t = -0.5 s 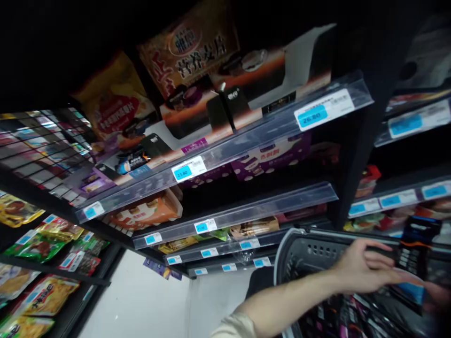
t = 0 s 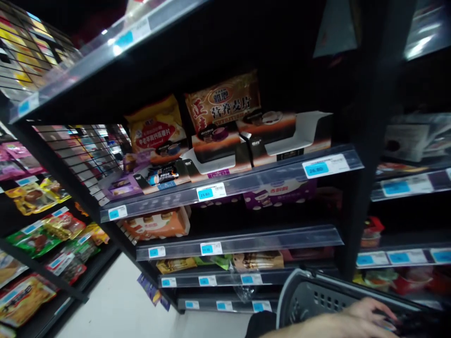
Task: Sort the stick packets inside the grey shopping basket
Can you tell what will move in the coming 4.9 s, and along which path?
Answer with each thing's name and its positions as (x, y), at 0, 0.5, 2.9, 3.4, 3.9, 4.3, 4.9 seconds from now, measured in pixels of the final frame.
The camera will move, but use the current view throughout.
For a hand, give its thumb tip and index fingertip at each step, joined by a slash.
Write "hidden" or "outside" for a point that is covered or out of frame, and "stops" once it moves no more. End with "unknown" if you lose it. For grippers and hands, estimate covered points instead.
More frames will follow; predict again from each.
black and blue stick packets: (401, 313) (374, 294) (166, 157) hidden hidden hidden hidden
left hand: outside/(390, 318) (372, 299)/(387, 314) (167, 171)/(175, 162) unknown

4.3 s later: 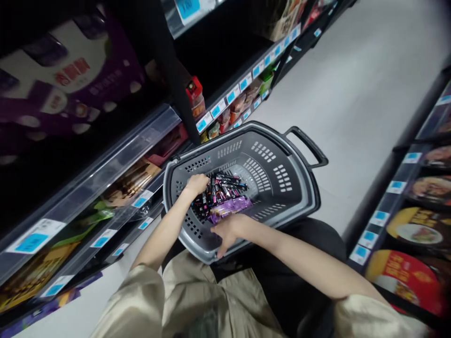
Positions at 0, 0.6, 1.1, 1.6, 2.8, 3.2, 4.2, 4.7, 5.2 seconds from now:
black and magenta stick packets: hidden hidden (221, 187) (220, 173) (215, 175) (218, 178) (216, 170) stops
left hand: (204, 186)/(207, 187) (202, 202)/(205, 203) (223, 170)/(223, 171) (202, 157)/(207, 152) (209, 168)/(222, 159) (209, 179)/(226, 163) (216, 166)/(219, 160) (217, 167)/(223, 154) (220, 170)/(222, 153)
right hand: (223, 261)/(213, 237) (224, 258)/(213, 238) (221, 215)/(230, 209) (209, 180)/(211, 178) (212, 184)/(204, 196) (212, 179)/(205, 187) (213, 174)/(206, 183) (214, 173)/(207, 181) (213, 176)/(210, 181)

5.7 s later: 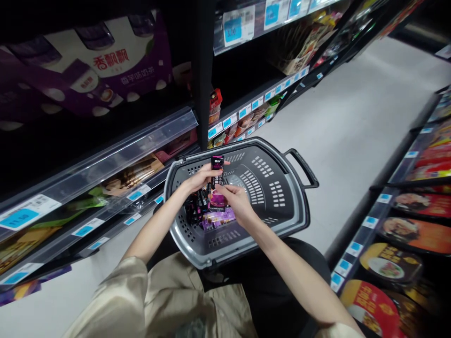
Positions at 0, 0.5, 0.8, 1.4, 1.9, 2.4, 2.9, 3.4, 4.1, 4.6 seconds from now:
left hand: (223, 174)/(229, 164) (223, 176)/(230, 166) (224, 176)/(230, 164) (224, 171)/(230, 169) (226, 175)/(230, 170) (225, 173)/(230, 167) (227, 185)/(232, 167) (226, 172)/(230, 166) stops

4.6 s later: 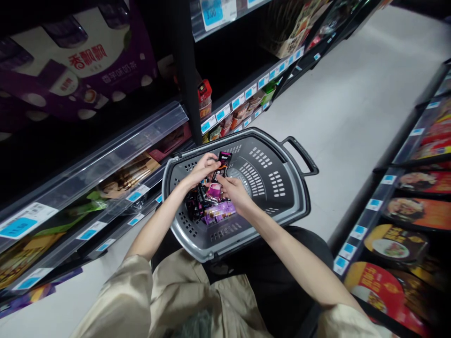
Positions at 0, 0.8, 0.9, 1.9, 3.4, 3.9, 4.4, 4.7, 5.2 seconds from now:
black and magenta stick packets: (219, 176) (222, 161) (222, 163) (206, 188) stops
left hand: (222, 164)/(218, 160) (220, 165)/(219, 160) (221, 166)/(218, 161) (216, 183)/(221, 178) (219, 182)/(222, 172) (219, 185)/(223, 173) (217, 182)/(222, 170) (216, 185)/(219, 171) (213, 184)/(215, 169)
right hand: (213, 174)/(215, 184) (222, 168)/(225, 165) (222, 170)/(225, 166) (199, 195)/(200, 193) (205, 191)/(207, 196) (202, 190)/(206, 195) (202, 190)/(207, 198) (202, 193)/(207, 198) (203, 189)/(208, 197)

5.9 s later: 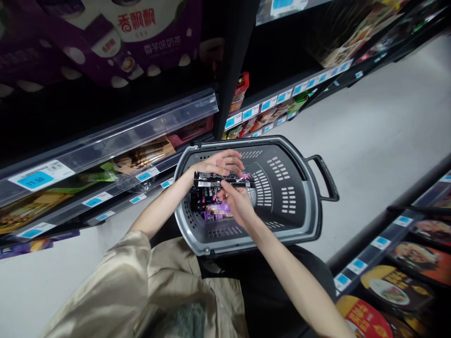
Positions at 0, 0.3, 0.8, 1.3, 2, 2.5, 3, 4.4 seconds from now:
right hand: (220, 181)/(221, 193) (217, 184)/(218, 200) (218, 182)/(219, 199) (223, 179)/(222, 203) (221, 183)/(220, 195) (221, 183)/(221, 195) (223, 181)/(222, 196) (225, 182)/(229, 200)

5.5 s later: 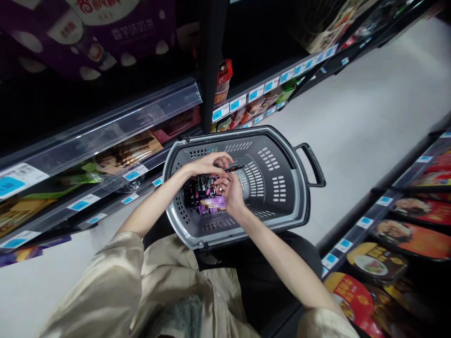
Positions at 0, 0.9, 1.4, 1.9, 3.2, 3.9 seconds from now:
black and magenta stick packets: (219, 174) (226, 167) (227, 165) (236, 149) (229, 155) (232, 165)
left hand: (226, 175)/(232, 165) (229, 165)/(232, 154) (229, 161)/(231, 154) (231, 165)/(225, 157) (231, 157)/(220, 163) (233, 161)/(224, 163)
right hand: (227, 170)/(222, 176) (225, 166)/(227, 178) (227, 163)/(229, 174) (230, 157)/(233, 158) unknown

